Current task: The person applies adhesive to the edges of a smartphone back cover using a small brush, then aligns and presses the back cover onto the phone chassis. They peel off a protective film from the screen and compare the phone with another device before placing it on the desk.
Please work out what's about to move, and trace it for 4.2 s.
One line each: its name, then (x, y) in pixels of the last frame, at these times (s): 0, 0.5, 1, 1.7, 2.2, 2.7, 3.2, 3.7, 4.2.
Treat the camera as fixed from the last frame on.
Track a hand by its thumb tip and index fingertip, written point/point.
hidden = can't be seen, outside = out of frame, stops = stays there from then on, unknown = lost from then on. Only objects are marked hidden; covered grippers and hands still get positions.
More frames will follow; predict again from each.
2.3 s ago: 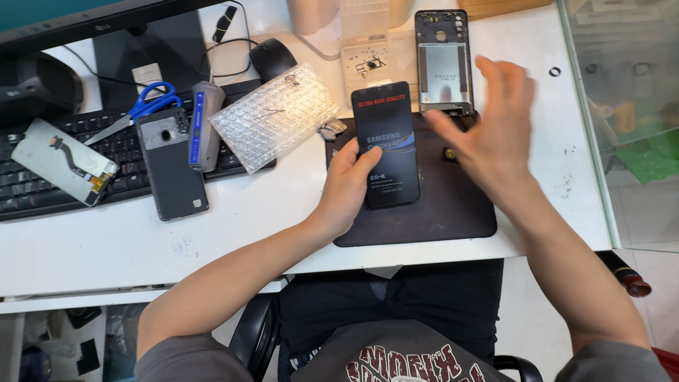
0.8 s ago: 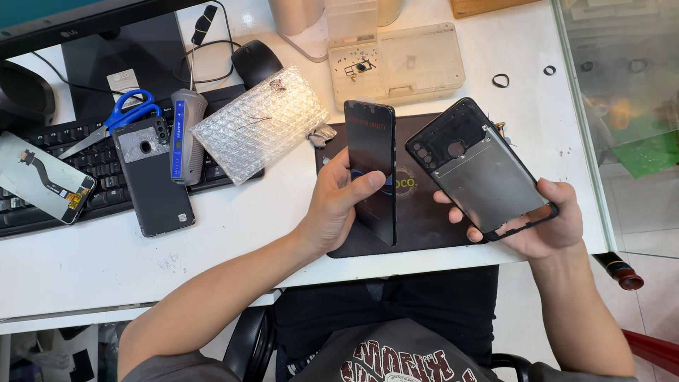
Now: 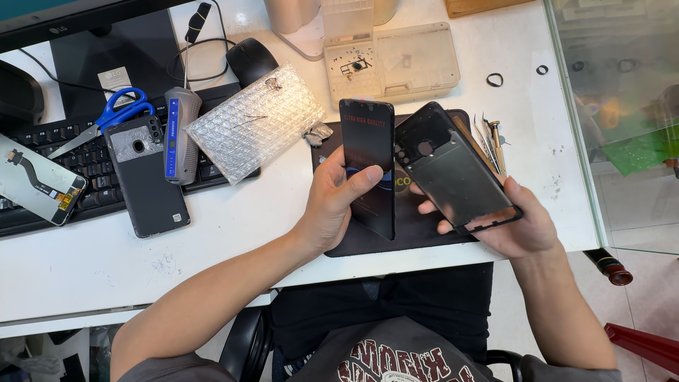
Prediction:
phone screen with printed Samsung film: (369, 167) (368, 168) (367, 167) (368, 167) (380, 179) (389, 186) (394, 168) stops
black phone frame with silver inner plate: (457, 170) (449, 175) (444, 182) (442, 186) (451, 167) (441, 180) (439, 194) (433, 196) (431, 203)
left hand: (376, 171)/(383, 153) (372, 171)/(381, 155) (373, 172)/(379, 155) (377, 173)/(382, 156) (382, 176)/(376, 165) (383, 193)/(369, 164) (396, 221)/(393, 169) (401, 219)/(405, 190) (403, 220)/(399, 208)
right hand: (510, 175)/(441, 161) (493, 183)/(434, 169) (485, 196)/(431, 180) (477, 200)/(433, 188) (477, 209)/(467, 165) (450, 223)/(461, 169) (447, 230)/(461, 200) (450, 231)/(457, 213) (451, 228)/(481, 225)

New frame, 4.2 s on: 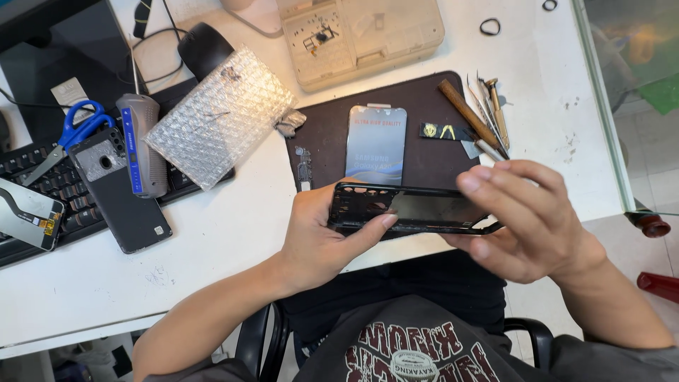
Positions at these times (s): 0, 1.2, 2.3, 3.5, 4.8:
black phone frame with silver inner plate: (414, 209) (414, 202) (389, 206) (398, 203) (404, 212)
left hand: (389, 223)/(384, 209) (377, 211)/(364, 181) (359, 181)/(346, 161) (364, 184)/(354, 156) (373, 190)/(360, 158)
right hand: (444, 226)/(470, 237) (440, 244)/(547, 196) (422, 256)/(471, 158) (432, 257)/(485, 153) (433, 274)/(489, 153)

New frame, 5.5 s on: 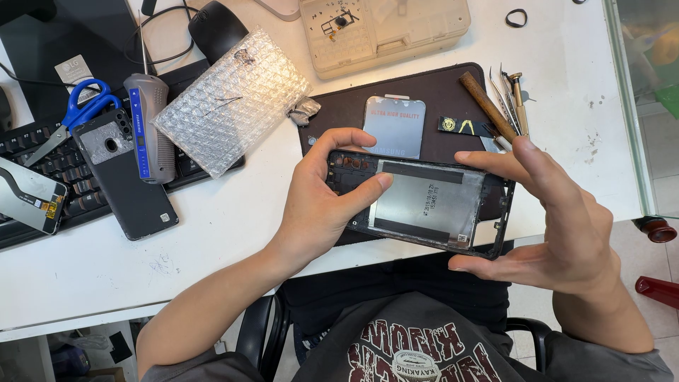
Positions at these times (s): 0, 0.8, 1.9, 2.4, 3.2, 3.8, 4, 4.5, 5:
black phone frame with silver inner plate: (418, 204) (417, 176) (412, 164) (414, 160) (415, 155) (394, 133) (400, 143) (418, 169) (433, 172)
left hand: (386, 181)/(373, 146) (374, 173)/(376, 140) (379, 183)/(367, 126) (380, 178)/(368, 129) (379, 182)/(360, 127) (374, 164)/(344, 108) (377, 169)/(350, 106) (390, 197)/(367, 125) (396, 205)/(375, 112)
right hand: (447, 266)/(516, 140) (485, 206)/(468, 122) (429, 240)/(428, 225) (418, 210)/(408, 202) (408, 207)/(410, 198) (426, 190)/(408, 175) (428, 187)/(421, 182) (479, 221)/(527, 128) (463, 215)/(444, 138)

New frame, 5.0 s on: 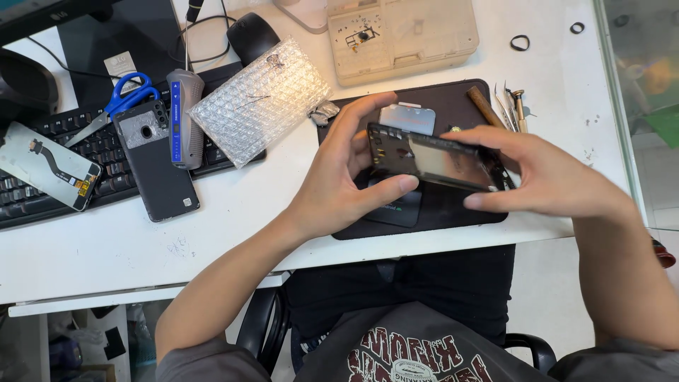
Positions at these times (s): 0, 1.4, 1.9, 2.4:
phone screen with printed Samsung film: (400, 166) (400, 166) (409, 160) (412, 94)
black phone frame with silver inner plate: (440, 161) (495, 68) (446, 41) (438, 57)
left hand: (407, 184)/(393, 101) (426, 186)/(368, 139) (415, 197)/(374, 142) (418, 139)/(366, 75)
right hand: (467, 206)/(451, 137) (508, 95)/(534, 54) (463, 57)/(477, 21) (451, 90)/(468, 45)

